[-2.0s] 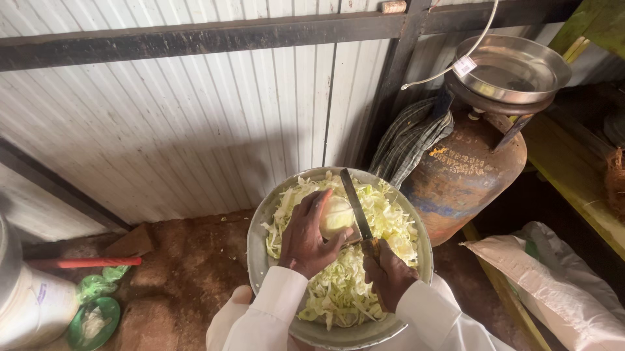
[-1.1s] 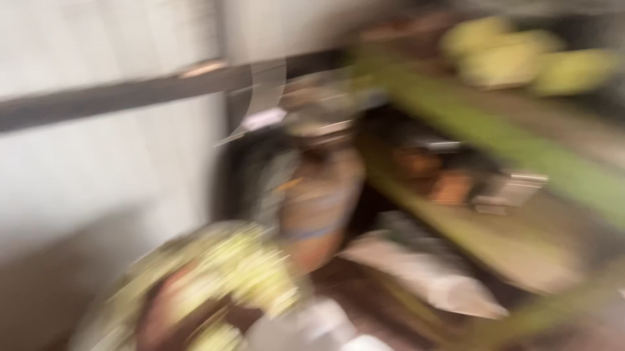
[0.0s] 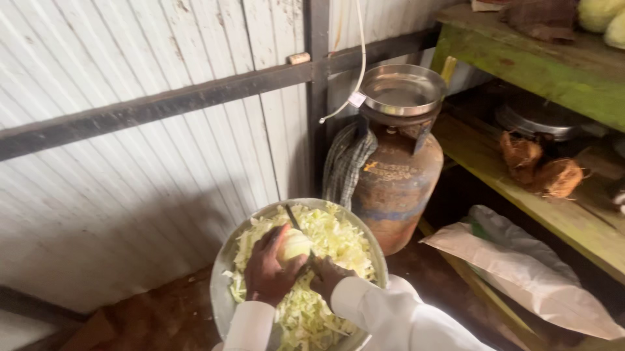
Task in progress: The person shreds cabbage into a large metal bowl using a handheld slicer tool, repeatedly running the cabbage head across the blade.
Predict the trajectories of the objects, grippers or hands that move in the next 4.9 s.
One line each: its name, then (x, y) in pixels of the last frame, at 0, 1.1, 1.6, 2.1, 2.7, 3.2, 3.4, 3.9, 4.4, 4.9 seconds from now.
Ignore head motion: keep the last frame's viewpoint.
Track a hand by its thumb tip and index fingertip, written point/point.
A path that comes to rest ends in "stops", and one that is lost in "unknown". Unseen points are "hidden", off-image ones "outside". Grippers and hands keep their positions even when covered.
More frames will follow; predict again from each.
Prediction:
knife with dark blade: (305, 244) (316, 210) (317, 208) (376, 192) (458, 262) (464, 271) (462, 267) (442, 271) (402, 248) (389, 230)
cabbage head chunk: (292, 247) (283, 244) (277, 258) (283, 255) (284, 265) (279, 259) (279, 255) (296, 242) (283, 234) (265, 238)
large metal bowl of shredded cabbage: (299, 278) (299, 278) (299, 278) (299, 278) (299, 278) (299, 278) (299, 278) (299, 278) (317, 277) (323, 273)
small cabbage core piece: hidden hidden hidden (365, 223) (461, 303) hidden hidden hidden hidden hidden
left hand: (299, 256)/(283, 227) (292, 252)/(273, 223) (258, 268)/(267, 237) (251, 261)/(273, 235) (253, 269)/(275, 247) (256, 256)/(266, 237) (267, 257)/(262, 231) (305, 254)/(287, 222) (291, 238)/(278, 218) (265, 241)/(260, 222)
right hand: (318, 282)/(324, 273) (331, 246)/(337, 225) (325, 235)/(331, 226) (374, 227)/(377, 233) (467, 298)/(475, 307) (474, 312)/(472, 306) (471, 316)/(466, 305) (453, 326)/(452, 315) (385, 296)/(408, 275) (400, 285)/(406, 244)

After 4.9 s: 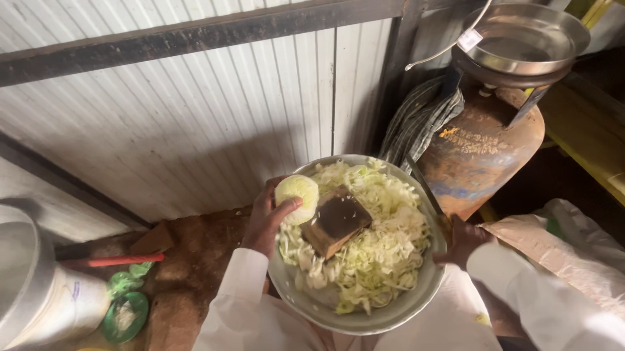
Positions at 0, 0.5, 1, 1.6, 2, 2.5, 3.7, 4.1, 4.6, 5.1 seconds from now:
knife with dark blade: (433, 202) (464, 180) (441, 192) (439, 198) (366, 222) (349, 220) (336, 208) (334, 212) (340, 209) (356, 243)
cabbage head chunk: (296, 199) (279, 208) (310, 212) (333, 215) (331, 216) (327, 218) (324, 225) (322, 225) (328, 227) (330, 226)
left hand: (296, 203)/(292, 180) (275, 208)/(271, 191) (324, 226)/(301, 187) (349, 246)/(328, 178) (330, 236)/(316, 197) (337, 235)/(315, 201) (328, 234)/(318, 208) (327, 237)/(317, 208) (316, 238)/(310, 212) (319, 237)/(311, 209)
right hand: (435, 262)/(450, 219) (428, 229)/(450, 208) (435, 228)/(448, 213) (440, 231)/(435, 233) (376, 273)/(374, 263) (358, 267)/(361, 266) (345, 246)/(354, 238) (344, 252)/(353, 235) (352, 270)/(361, 257) (366, 280)/(369, 270)

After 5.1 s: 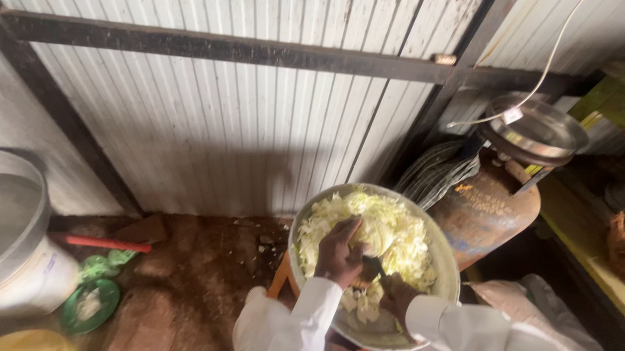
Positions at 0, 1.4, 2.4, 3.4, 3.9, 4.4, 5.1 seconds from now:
knife with dark blade: (375, 263) (368, 239) (363, 261) (363, 257) (367, 255) (370, 259) (380, 273)
cabbage half: hidden hidden (366, 236) (352, 241) (329, 236) (337, 267) (340, 279)
left hand: (361, 242)/(359, 216) (369, 244)/(362, 216) (365, 243)/(356, 217) (346, 249)/(335, 227) (322, 240)/(311, 221) (334, 276)/(327, 244) (322, 292)/(328, 256)
right hand: (380, 299)/(383, 291) (375, 274)/(379, 267) (378, 302)/(390, 292) (373, 293)/(370, 277) (380, 298)/(390, 290) (381, 300)/(391, 299) (391, 313)/(400, 307)

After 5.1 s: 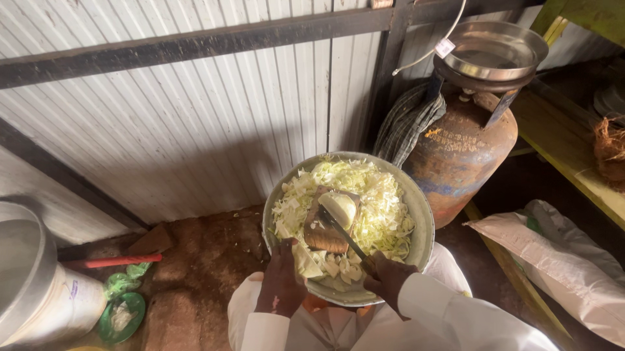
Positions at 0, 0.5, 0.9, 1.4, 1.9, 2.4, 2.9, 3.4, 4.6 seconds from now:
knife with dark blade: (352, 244) (395, 230) (411, 243) (408, 249) (406, 253) (410, 254) (405, 257) (405, 257) (359, 217)
cabbage head chunk: (338, 209) (338, 209) (342, 209) (329, 195) (340, 209) (337, 210) (335, 207) stops
left hand: (297, 275)/(295, 240) (313, 236)/(316, 192) (330, 211)/(354, 195) (325, 209)/(328, 182) (354, 235)/(340, 183) (345, 236)/(336, 183) (347, 230)/(331, 183) (309, 219)/(332, 180) (332, 219)/(330, 189)
right hand: (366, 279)/(376, 271) (402, 278)/(402, 273) (416, 288)/(419, 292) (413, 298)/(415, 294) (413, 302)/(415, 303) (415, 299)/(416, 303) (412, 303)/(411, 303) (411, 302)/(407, 300) (361, 250)/(362, 246)

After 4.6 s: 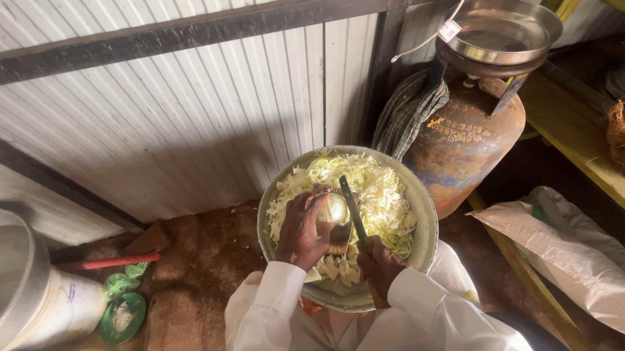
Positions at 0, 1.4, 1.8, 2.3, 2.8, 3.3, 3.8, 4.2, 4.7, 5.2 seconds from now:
knife with dark blade: (356, 220) (355, 220) (368, 231) (354, 221) (351, 219) (360, 228) (362, 217) (352, 219) (345, 214) (367, 236)
left hand: (328, 225)/(325, 192) (325, 226)/(320, 199) (326, 226)/(319, 198) (325, 225)/(319, 197) (324, 227)/(319, 199) (324, 227)/(323, 200) stops
right hand: (360, 255)/(361, 251) (357, 248)/(364, 240) (378, 267)/(383, 257) (359, 259)/(373, 257) (361, 253)/(365, 243) (373, 264)/(378, 255) (368, 251)/(374, 245) (358, 257)/(366, 251) (361, 254)/(359, 249) (380, 269)/(386, 261)

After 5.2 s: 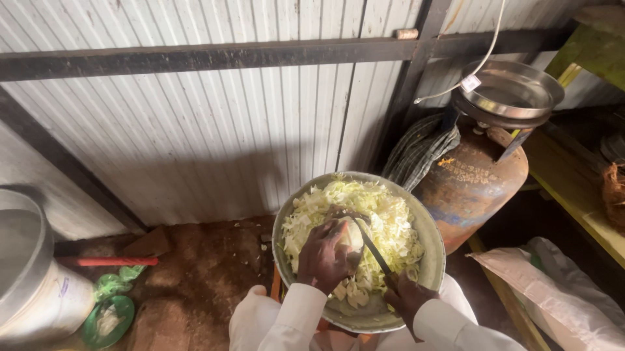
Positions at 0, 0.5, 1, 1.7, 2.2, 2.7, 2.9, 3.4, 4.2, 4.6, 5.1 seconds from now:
knife with dark blade: (378, 257) (358, 233) (386, 239) (367, 240) (358, 234) (381, 258) (363, 240) (372, 249) (357, 232) (351, 224) (385, 257)
right hand: (388, 290)/(395, 284) (370, 259)/(375, 253) (388, 272)/(396, 268) (370, 277)/(375, 275) (369, 276)/(374, 265) (385, 287)/(393, 279) (366, 273)/(371, 263) (372, 274)/(379, 269) (367, 263)/(372, 263) (365, 267)/(368, 257) (395, 290)/(407, 284)

